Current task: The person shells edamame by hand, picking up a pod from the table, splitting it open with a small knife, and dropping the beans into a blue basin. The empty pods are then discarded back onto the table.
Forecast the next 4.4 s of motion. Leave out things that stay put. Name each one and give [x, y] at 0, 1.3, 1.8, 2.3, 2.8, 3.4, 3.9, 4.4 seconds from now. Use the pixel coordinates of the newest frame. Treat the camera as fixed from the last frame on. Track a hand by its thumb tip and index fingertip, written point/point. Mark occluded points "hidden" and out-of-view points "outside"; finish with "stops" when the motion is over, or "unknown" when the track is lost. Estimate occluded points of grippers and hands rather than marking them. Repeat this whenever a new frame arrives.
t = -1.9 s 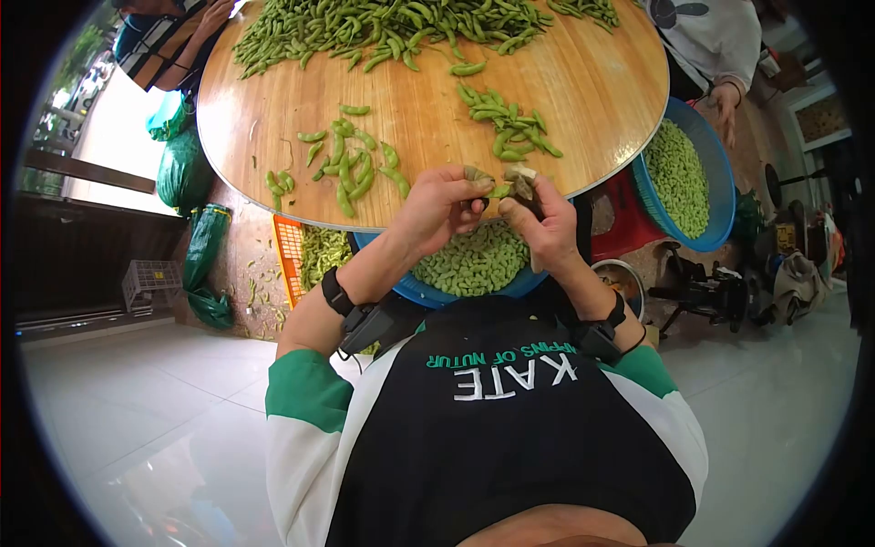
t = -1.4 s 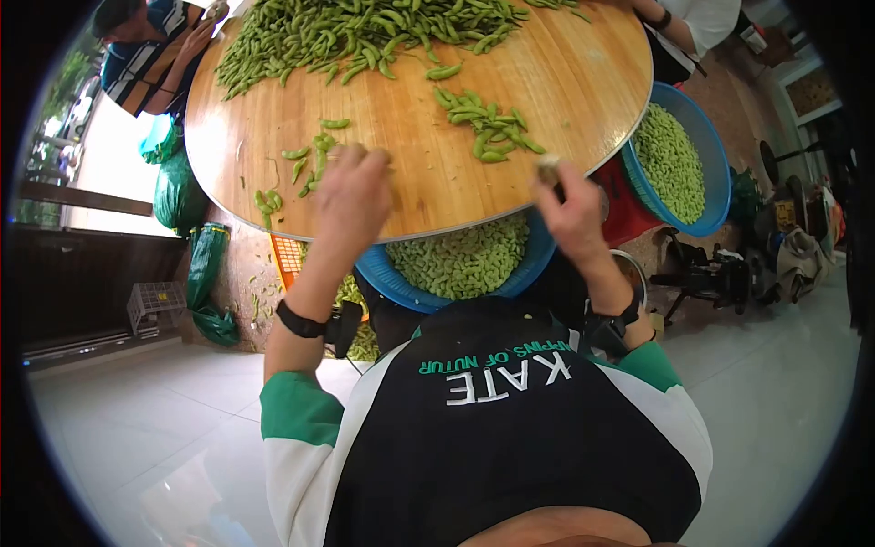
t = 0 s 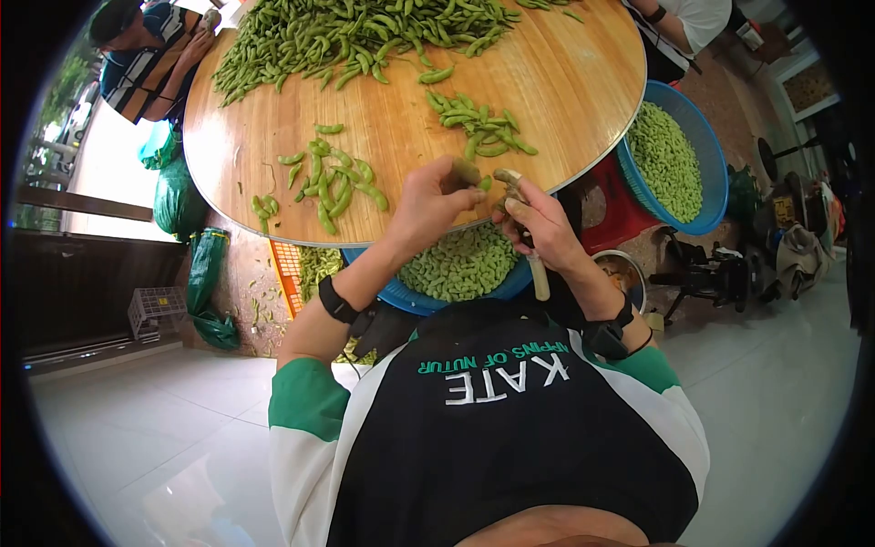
small knife with pale handle: [533, 257] [497, 225] [508, 218] [520, 252] [508, 253] [503, 254] [504, 254] [506, 261]
short green edamame pod: [484, 185] [468, 209] [381, 168] stops
green edamame pod: hidden hidden hidden [466, 158] [474, 171] [462, 173] [464, 180] [463, 191]
left hand: [477, 194]/[476, 181] [462, 211]/[462, 218] [450, 159]/[468, 146] [465, 168]/[461, 154] [467, 179]/[464, 180] [455, 186]/[460, 183] [452, 190]/[457, 189] [444, 188]/[454, 190]
right hand: [508, 204]/[495, 188] [472, 226]/[468, 191] [486, 222]/[480, 202] [504, 197]/[488, 177] [492, 192]/[469, 173] [485, 198]/[463, 175] [482, 201]/[461, 182] [485, 206]/[459, 194]

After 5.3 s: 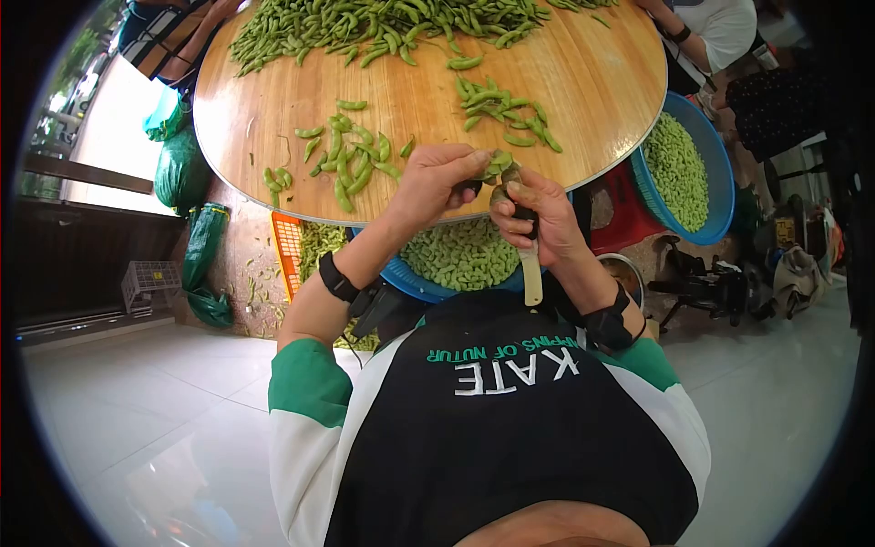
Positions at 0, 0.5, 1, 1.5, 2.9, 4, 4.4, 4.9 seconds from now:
small knife with pale handle: [528, 249] [532, 197] [520, 216] [527, 223] [546, 233] [532, 243] [521, 267] [534, 251]
green edamame pod: [498, 164] [503, 177] [494, 213] [501, 228] [386, 131] stops
green edamame pod: hidden hidden hidden hidden [507, 145] [501, 181] [481, 219] [504, 174]
left hand: [483, 156]/[484, 180] [490, 191]/[479, 198] [483, 225]/[481, 225] [489, 238]/[491, 225] [497, 154]/[495, 151] [491, 182]/[493, 180] [488, 173]/[490, 173] [412, 152]/[420, 138]
right hand: [518, 185]/[501, 178] [507, 191]/[513, 161] [508, 212]/[512, 197] [518, 218]/[515, 202] [534, 178]/[521, 153] [516, 203]/[496, 174] [494, 238]/[467, 212] [521, 186]/[501, 172]

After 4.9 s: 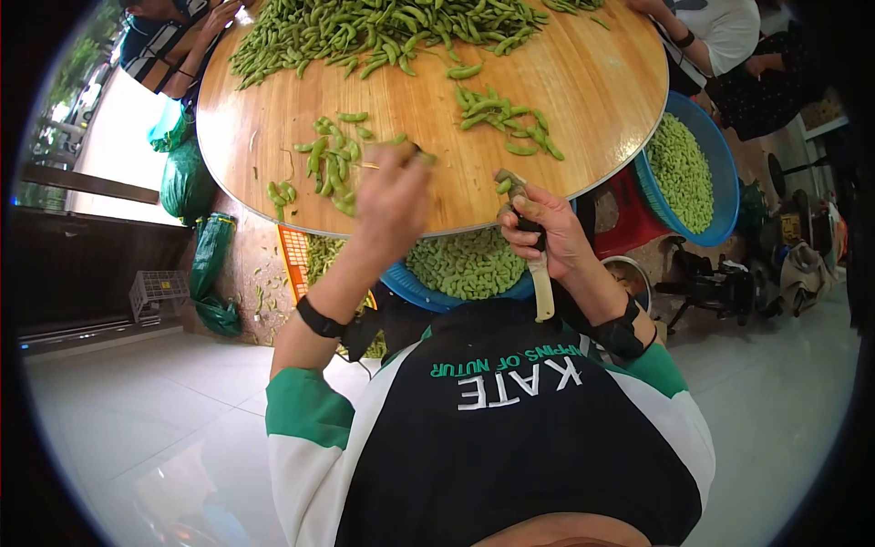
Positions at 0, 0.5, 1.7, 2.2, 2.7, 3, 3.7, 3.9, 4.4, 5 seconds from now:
small knife with pale handle: [536, 263] [523, 265] [517, 262] [534, 259] [541, 232] [548, 251] [529, 259] [528, 256] [534, 251] [549, 240]
green edamame pod: hidden hidden hidden hidden [479, 118] [470, 142] [495, 183] [492, 189] [500, 192] hidden
left hand: [413, 167]/[419, 153] [484, 190]/[485, 185] [485, 179]/[488, 171] [418, 192]/[428, 176] [483, 129]/[469, 127] [464, 148]/[460, 144] [484, 190]/[487, 185] [479, 191]/[484, 188] [487, 198]/[488, 197] [474, 110]/[476, 102]
right hand: [522, 198]/[502, 184] [508, 198]/[494, 191] [503, 200]/[489, 195] [509, 216]/[506, 213] [519, 235]/[512, 216] [533, 203]/[514, 180] [505, 207]/[489, 182] [507, 210]/[488, 186] [515, 220]/[506, 184] [532, 192]/[520, 176]

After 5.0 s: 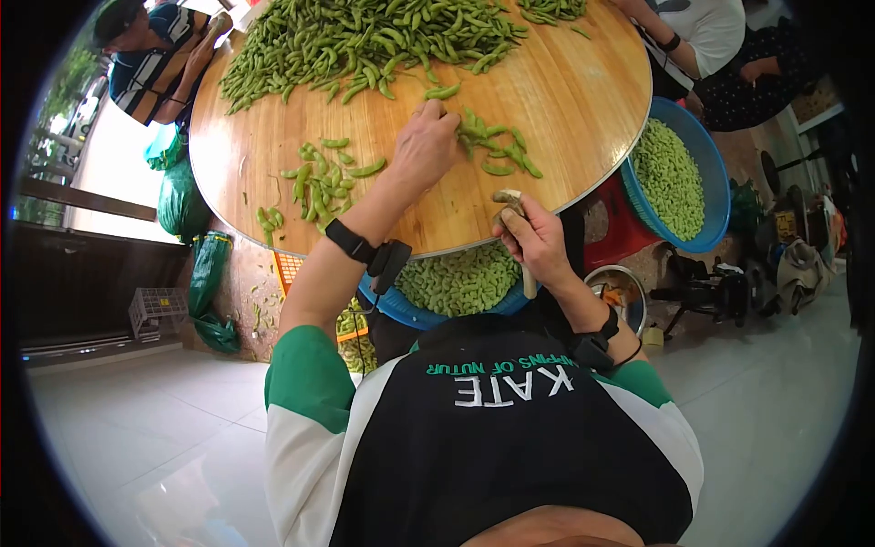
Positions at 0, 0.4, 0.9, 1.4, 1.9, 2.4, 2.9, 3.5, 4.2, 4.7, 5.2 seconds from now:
small knife with pale handle: [525, 260] [516, 255] [505, 270] [510, 280] [512, 272] [509, 236] [526, 247] [495, 273] [519, 270] [514, 273] [496, 266]
green edamame pod: hidden [485, 175] [471, 194] [471, 205] [481, 207] [486, 237] [493, 255] hidden hidden hidden hidden
long green edamame pod: [443, 92] [443, 92] [443, 92] [443, 92] [443, 92] [443, 92] [443, 92] [443, 92] [443, 92] [423, 109] [401, 130]
left hand: [450, 133]/[452, 124] [468, 179]/[478, 182] [455, 204]/[467, 198] [461, 220]/[464, 203] [471, 219]/[468, 231] [475, 251]/[466, 256] [471, 272]/[473, 263] [375, 172]/[371, 162] [243, 248]/[232, 237] [463, 96]/[446, 91] [409, 139]/[407, 135]
right hand: [507, 213]/[495, 197] [506, 193]/[487, 173] [489, 217]/[468, 196] [493, 218]/[472, 202] [488, 227]/[477, 204] [494, 231]/[493, 215] [513, 247]/[512, 237] [477, 284]/[472, 275] [493, 248]/[484, 237] [503, 227]/[485, 219] [482, 206]/[460, 190]

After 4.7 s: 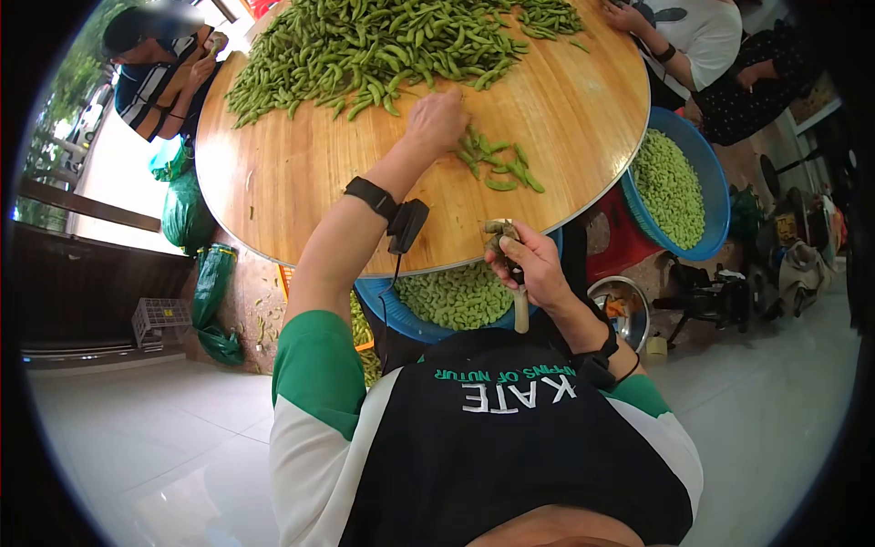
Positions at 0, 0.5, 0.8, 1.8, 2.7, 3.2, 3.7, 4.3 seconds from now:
small knife with pale handle: [518, 286] [500, 279] [494, 280] [496, 293] [504, 299] [517, 281] [505, 268] [529, 276]
long green edamame pod: [425, 128] [406, 147] [453, 207] [458, 221] [469, 225] [484, 240] [484, 271] [499, 286]
left hand: [466, 113]/[450, 108] [414, 156]/[412, 152] [431, 215]/[433, 205] [446, 235]/[448, 227] [451, 228]/[461, 232] [472, 258]/[463, 265] [474, 282]/[467, 282] [479, 298]/[480, 290]
right hand: [506, 241]/[489, 234] [486, 221]/[465, 206] [477, 218]/[458, 208] [475, 238]/[456, 216] [487, 241]/[467, 230] [486, 254]/[487, 228] [495, 268]/[492, 252] [517, 276]/[516, 267]

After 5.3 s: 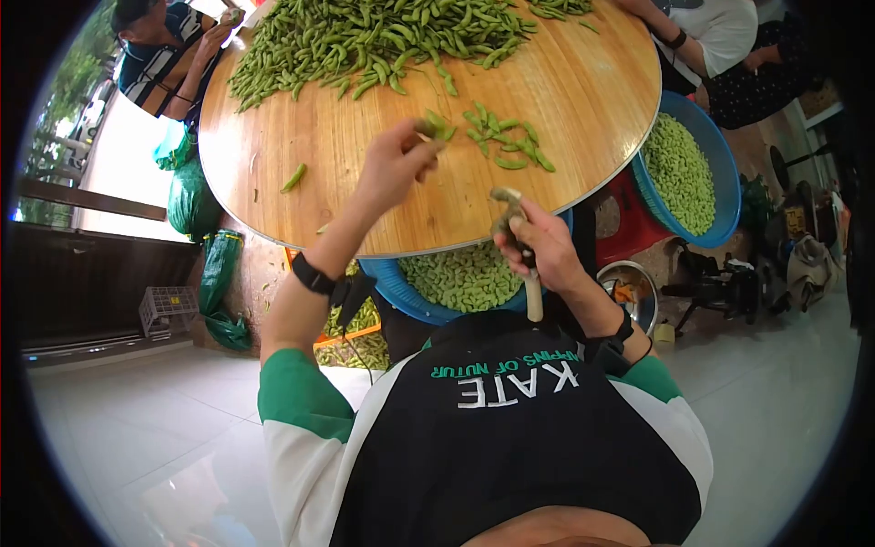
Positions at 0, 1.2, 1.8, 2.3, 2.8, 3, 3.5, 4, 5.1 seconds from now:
small knife with pale handle: [529, 269] [526, 289] [527, 289] [527, 269] [521, 248] [515, 265] [515, 256] [511, 261] [523, 284]
green edamame pod: [429, 130] [485, 219] [489, 210] [495, 220] [491, 254] [490, 259] [480, 251] [276, 198] [276, 198]
green edamame pod: [432, 123] [432, 123] [432, 123] [432, 123] [432, 123] [432, 123] [432, 123] [437, 123] [489, 205]
left hand: [436, 147]/[433, 144] [467, 217]/[473, 219] [476, 221]/[477, 226] [484, 242]/[475, 245] [487, 263]/[479, 263] [483, 266]/[480, 262] [465, 265]/[463, 257] [421, 123]/[432, 112] [475, 214]/[477, 217]
right hand: [515, 222]/[494, 197] [514, 232]/[483, 216] [513, 226]/[485, 207] [499, 235]/[495, 206] [506, 249]/[506, 231] [504, 261]/[504, 247] [493, 260]/[498, 248] [492, 266]/[486, 258] [503, 232]/[482, 204]

